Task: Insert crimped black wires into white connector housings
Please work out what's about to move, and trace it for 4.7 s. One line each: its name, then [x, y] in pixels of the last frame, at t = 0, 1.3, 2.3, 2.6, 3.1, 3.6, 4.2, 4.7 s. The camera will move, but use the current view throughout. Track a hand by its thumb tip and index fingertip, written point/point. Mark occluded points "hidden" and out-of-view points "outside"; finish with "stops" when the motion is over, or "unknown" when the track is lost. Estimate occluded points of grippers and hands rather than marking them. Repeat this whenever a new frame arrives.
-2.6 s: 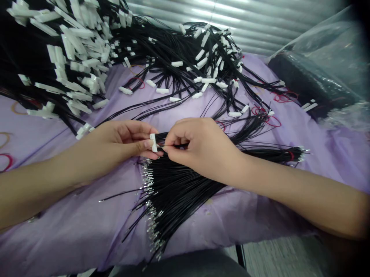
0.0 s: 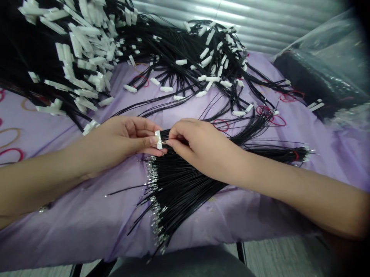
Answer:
white connector housing with black wires: [158, 140] [157, 138] [157, 138] [154, 131] [151, 127] [154, 135] stops
left hand: [169, 142]/[170, 138] [165, 138]/[168, 132] [165, 142]/[171, 131] [157, 132]/[159, 127] [154, 127]/[157, 123] [164, 138]/[169, 130] [160, 137]/[164, 132] [160, 139]/[163, 133]
right hand: [169, 141]/[172, 145] [172, 139]/[173, 148] [166, 146]/[169, 151] [173, 140]/[169, 138] [178, 137]/[174, 142] [172, 140]/[171, 134] [173, 139]/[171, 143] [165, 147]/[161, 147]

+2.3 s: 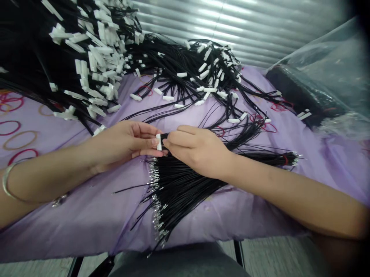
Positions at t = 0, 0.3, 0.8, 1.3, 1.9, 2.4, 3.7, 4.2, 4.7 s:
white connector housing with black wires: [159, 142] [156, 135] [154, 131] [156, 138] [156, 138] [157, 138] [159, 133] [160, 139] [161, 139]
left hand: [166, 145]/[171, 135] [159, 136]/[161, 132] [157, 132]/[159, 128] [165, 141]/[170, 134] [161, 140]/[165, 136] [162, 142]/[164, 137] [167, 132]/[165, 139] [168, 139]/[168, 146] [168, 139]/[168, 147]
right hand: [167, 149]/[170, 153] [173, 142]/[169, 141] [178, 140]/[174, 145] [173, 143]/[171, 138] [173, 142]/[171, 145] [166, 148]/[163, 149] [180, 134]/[178, 141] stops

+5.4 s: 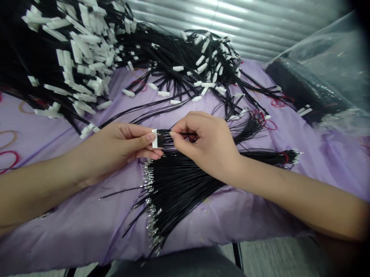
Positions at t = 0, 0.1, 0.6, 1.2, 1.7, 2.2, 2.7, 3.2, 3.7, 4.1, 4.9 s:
white connector housing with black wires: [155, 138] [155, 139] [156, 137] [150, 127] [151, 130] [153, 136] [154, 138] [156, 140] [151, 138] stops
crimped black wire: hidden hidden hidden [173, 161] [169, 152] [187, 134] [169, 137] [168, 139] [167, 137] [165, 136] [163, 130]
left hand: [165, 140]/[165, 144] [164, 139]/[165, 145] [163, 137]/[165, 144] [158, 126]/[153, 137] [158, 127]/[156, 140] [160, 132]/[162, 143] [160, 136]/[163, 148] [162, 141]/[163, 149] [159, 136]/[158, 142] [158, 136]/[160, 144] [157, 137]/[162, 141]
right hand: [176, 134]/[176, 139] [174, 135]/[174, 140] [175, 133]/[172, 135] [180, 161]/[181, 166] [175, 153]/[175, 157] [178, 137]/[180, 143] [177, 136]/[176, 140] [176, 145]/[177, 146] [177, 146]/[175, 142] [174, 143]/[172, 141] [179, 135]/[161, 131]

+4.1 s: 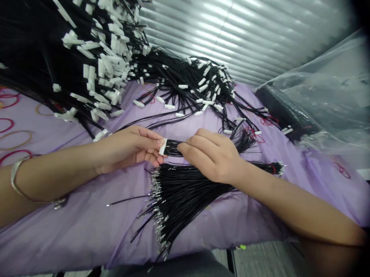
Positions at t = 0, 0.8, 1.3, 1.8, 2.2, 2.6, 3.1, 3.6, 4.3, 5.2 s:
white connector housing with black wires: [163, 146] [163, 146] [164, 147] [165, 146] [165, 146] [161, 138] [163, 141] [164, 144] [164, 145] [163, 147]
crimped black wire: hidden hidden hidden hidden hidden [173, 169] [175, 158] [200, 139] [179, 146] [175, 145]
left hand: [169, 145]/[170, 151] [167, 146]/[171, 149] [172, 145]/[172, 150] [168, 147]/[169, 148] [172, 146]/[173, 150] [167, 135]/[164, 139] [169, 139]/[165, 144] [166, 144]/[171, 147] [165, 145]/[170, 147] [168, 146]/[173, 151]
right hand: [183, 152]/[181, 149] [188, 145]/[172, 140] [183, 146]/[184, 144] [182, 145]/[182, 146] [178, 152]/[174, 154] [177, 173]/[180, 175] [185, 156]/[174, 159] [195, 145]/[188, 143] [185, 147]/[183, 147] [183, 155]/[189, 158]

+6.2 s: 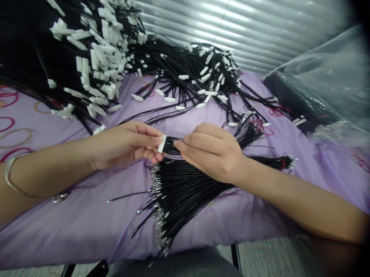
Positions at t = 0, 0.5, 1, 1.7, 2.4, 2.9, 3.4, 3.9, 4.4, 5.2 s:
white connector housing with black wires: [162, 143] [162, 144] [163, 145] [163, 144] [159, 134] [162, 136] [161, 138] [161, 137] [162, 139] [194, 79]
crimped black wire: hidden hidden hidden hidden [193, 160] [177, 148] [187, 135] [182, 135] [175, 138] hidden
left hand: [168, 140]/[176, 146] [167, 141]/[176, 145] [169, 142]/[178, 147] [169, 144]/[178, 146] [162, 136]/[162, 137] [165, 137]/[167, 139] [164, 141]/[168, 140] [164, 142]/[166, 141] [165, 140]/[170, 143] [251, 189]/[238, 150]
right hand: [180, 150]/[181, 151] [177, 151]/[178, 148] [175, 149]/[178, 150] [179, 146]/[180, 151] [199, 163]/[200, 166] [186, 147]/[183, 150] [193, 135]/[190, 139] [190, 141]/[187, 141] [178, 142]/[179, 144] [210, 120]/[223, 118]

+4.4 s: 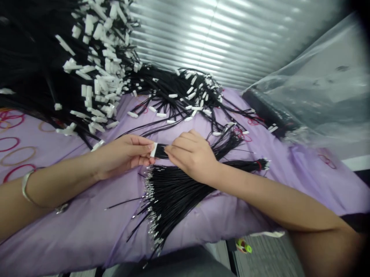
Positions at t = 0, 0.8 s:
white connector housing with black wires: [154, 150] [176, 104]
left hand: [157, 151]/[161, 154] [232, 189]/[221, 156]
right hand: [167, 152]/[168, 154] [191, 133]/[202, 131]

